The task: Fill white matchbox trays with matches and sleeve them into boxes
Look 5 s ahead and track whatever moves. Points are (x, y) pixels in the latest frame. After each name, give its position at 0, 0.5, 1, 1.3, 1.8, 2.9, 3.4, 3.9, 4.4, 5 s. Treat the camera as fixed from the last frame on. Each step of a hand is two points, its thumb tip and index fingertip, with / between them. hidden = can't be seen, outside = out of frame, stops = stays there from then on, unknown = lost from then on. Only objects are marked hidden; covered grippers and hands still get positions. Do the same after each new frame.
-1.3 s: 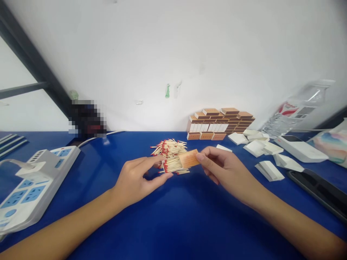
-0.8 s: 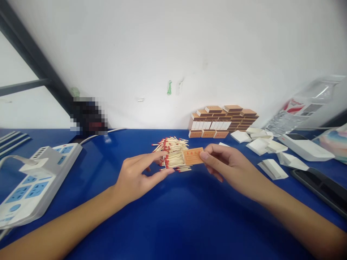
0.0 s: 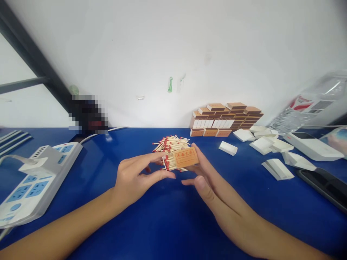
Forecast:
orange matchbox sleeve: (186, 157) (178, 173) (175, 122) (184, 125) (186, 128) stops
white matchbox tray: (228, 148) (228, 148) (228, 147) (228, 147) (228, 146) (189, 189) (184, 179) (186, 180) (186, 180) (188, 184)
small bunch of red-tipped matches: hidden hidden hidden hidden hidden (184, 169) (189, 169) (186, 182) (187, 183) (188, 188)
left hand: (174, 175)/(167, 156) (179, 187)/(177, 164) (175, 131)/(171, 127) (183, 130)/(181, 123) (179, 131)/(174, 128) (185, 199)/(180, 186) (179, 187)/(175, 177) (182, 188)/(178, 178) (183, 189)/(178, 177) (185, 193)/(178, 182)
right hand: (195, 176)/(195, 144) (184, 209)/(189, 155) (205, 155)/(202, 139) (214, 145)/(211, 142) (230, 142)/(234, 141) (188, 169)/(193, 170) (197, 169)/(201, 171) (190, 182)/(194, 180) (198, 177)/(200, 182) (194, 183)/(192, 185)

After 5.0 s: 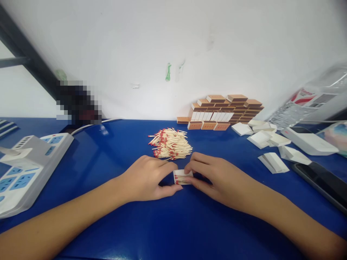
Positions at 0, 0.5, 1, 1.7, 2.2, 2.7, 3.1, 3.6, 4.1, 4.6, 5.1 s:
white matchbox tray: (183, 177) (187, 183) (181, 171) (181, 170) (180, 170) (182, 172) (182, 173) (182, 174) (182, 174) (181, 174) (179, 168)
small bunch of red-tipped matches: (183, 181) (186, 186) (181, 174) (181, 173) (180, 173) hidden hidden hidden hidden hidden hidden
small bunch of red-tipped matches: hidden hidden (182, 159) (187, 159) (189, 159) (182, 172) (182, 175) hidden hidden hidden hidden
left hand: (180, 185)/(174, 174) (181, 191)/(178, 179) (177, 180)/(173, 168) (177, 178)/(171, 168) (177, 178)/(172, 167) (179, 180)/(175, 168) (178, 181)/(173, 170) (177, 182)/(174, 171) (179, 183)/(174, 173) (178, 183)/(173, 172) (177, 177)/(173, 166)
right hand: (189, 176)/(187, 178) (184, 159)/(187, 158) (188, 159)/(191, 161) (192, 159)/(196, 161) (196, 157)/(198, 160) (187, 171)/(189, 172) (189, 167)/(191, 170) (195, 159)/(197, 162) (189, 161)/(188, 160) (189, 159)/(192, 160) (192, 159)/(194, 162)

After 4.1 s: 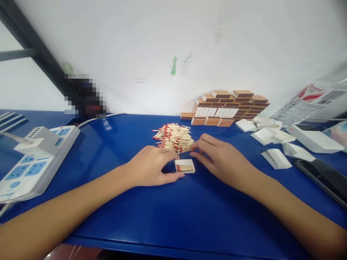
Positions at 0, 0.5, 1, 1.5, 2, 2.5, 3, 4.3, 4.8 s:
white matchbox tray: (185, 166) (184, 166) (183, 160) (183, 162) (182, 160) (185, 166) (182, 159) (185, 166) (185, 165)
small bunch of red-tipped matches: hidden (185, 151) (187, 152) (183, 160) hidden hidden hidden hidden hidden
small bunch of red-tipped matches: hidden hidden hidden hidden hidden (186, 152) (194, 148) (185, 163) (185, 164)
left hand: (182, 174)/(178, 165) (181, 174)/(176, 164) (180, 168)/(176, 158) (180, 170)/(176, 160) (179, 168)/(176, 158) (181, 174)/(176, 163) (179, 166)/(174, 156) (182, 173)/(177, 162) (182, 173)/(177, 162)
right hand: (193, 153)/(191, 153) (192, 152)/(195, 154) (195, 152)/(198, 155) (191, 160)/(192, 162) (195, 150)/(194, 149) (193, 151)/(195, 153) (202, 147)/(204, 150) (191, 162)/(191, 165) (195, 161)/(195, 164)

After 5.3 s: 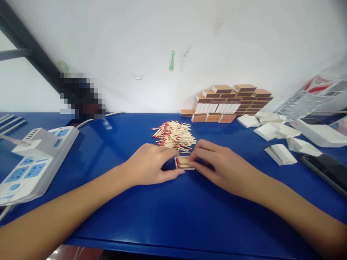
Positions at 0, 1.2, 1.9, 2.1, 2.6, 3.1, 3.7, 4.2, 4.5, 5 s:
white matchbox tray: (185, 163) (189, 170) (191, 171) (190, 170) (184, 159) (186, 164) (187, 164) (185, 162) stops
small bunch of red-tipped matches: hidden hidden (179, 148) (181, 147) (184, 156) (185, 162) (186, 163) hidden hidden hidden
left hand: (182, 171)/(176, 160) (185, 178)/(180, 166) (187, 179)/(182, 167) (186, 178)/(182, 167) (182, 167)/(177, 156) (184, 171)/(176, 161) (185, 173)/(178, 163) (183, 171)/(177, 160) stops
right hand: (194, 161)/(193, 165) (188, 153)/(192, 150) (184, 150)/(187, 152) (187, 146)/(189, 149) (193, 155)/(194, 156) (190, 159)/(190, 162) (193, 161)/(194, 163) (193, 152)/(195, 154) (194, 152)/(197, 154) (188, 149)/(189, 150)

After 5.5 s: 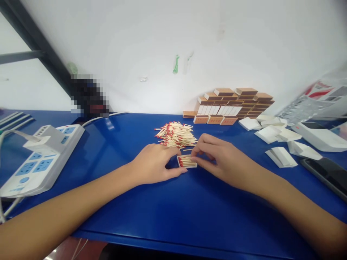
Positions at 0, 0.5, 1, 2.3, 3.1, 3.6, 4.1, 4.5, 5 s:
white matchbox tray: (187, 162) (188, 164) (191, 169) (185, 162) (183, 157) (184, 158) (185, 160) stops
small bunch of red-tipped matches: hidden hidden hidden (176, 133) (184, 139) (184, 155) (185, 159) stops
left hand: (185, 170)/(178, 160) (185, 173)/(180, 163) (188, 177)/(182, 166) (184, 170)/(175, 161) (181, 166)/(177, 156) (183, 166)/(178, 155) (184, 168)/(178, 157) stops
right hand: (195, 157)/(195, 159) (194, 153)/(192, 152) (196, 148)/(198, 151) (178, 134)/(180, 132) (192, 140)/(193, 142) (192, 157)/(188, 157) (193, 157)/(193, 161) (193, 158)/(192, 163) (193, 159)/(194, 164)

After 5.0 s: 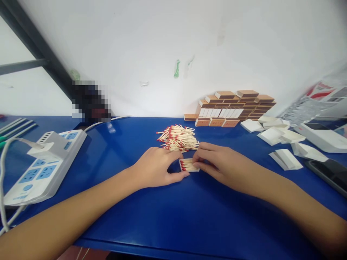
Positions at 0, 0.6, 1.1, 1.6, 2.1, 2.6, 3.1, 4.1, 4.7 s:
white matchbox tray: (189, 165) (189, 166) (190, 167) (190, 166) (188, 160) (193, 164) (191, 159) (192, 160) (186, 148)
orange matchbox sleeve: (266, 99) (266, 99) (266, 99) (266, 99) (266, 99) (266, 99) (266, 99) (267, 98) (292, 83)
left hand: (187, 174)/(181, 163) (187, 173)/(179, 164) (186, 174)/(180, 164) (187, 172)/(182, 161) (187, 171)/(183, 159) (189, 172)/(185, 158) (189, 170)/(185, 155) (188, 169)/(185, 154) (184, 157)/(179, 145)
right hand: (197, 162)/(198, 168) (195, 159)/(196, 164) (194, 159)/(196, 163) (197, 155)/(201, 157) (208, 140)/(212, 143) (210, 138)/(215, 142) (211, 137)/(216, 141) (266, 105)/(273, 108) (290, 87)/(294, 95)

